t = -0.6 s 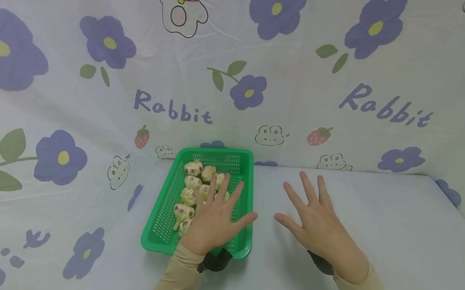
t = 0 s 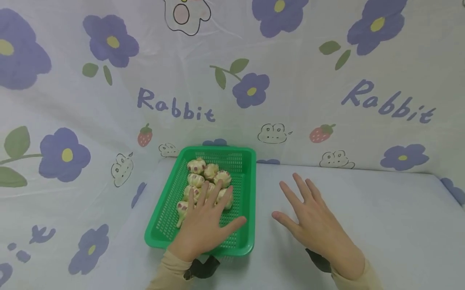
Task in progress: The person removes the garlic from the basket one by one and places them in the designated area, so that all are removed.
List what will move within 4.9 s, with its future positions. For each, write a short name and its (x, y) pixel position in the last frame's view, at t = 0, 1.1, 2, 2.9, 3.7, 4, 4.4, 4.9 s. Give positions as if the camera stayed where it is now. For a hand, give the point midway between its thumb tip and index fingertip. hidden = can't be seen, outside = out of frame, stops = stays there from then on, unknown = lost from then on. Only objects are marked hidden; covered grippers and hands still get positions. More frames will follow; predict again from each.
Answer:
left hand: (243, 197) (208, 202) (187, 208) (184, 211) stops
right hand: (277, 193) (254, 195) (224, 200) (202, 206) (194, 215) (196, 218) stops

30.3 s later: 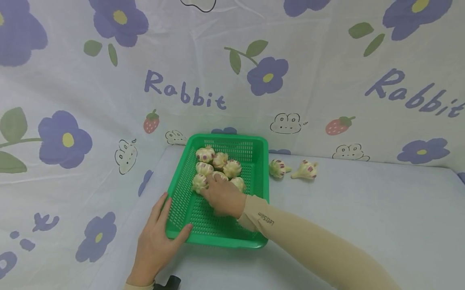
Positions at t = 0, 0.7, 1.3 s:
pale greenish garlic bulb: (217, 201) (216, 198) (219, 192)
right hand: (216, 195) (216, 188) (224, 186)

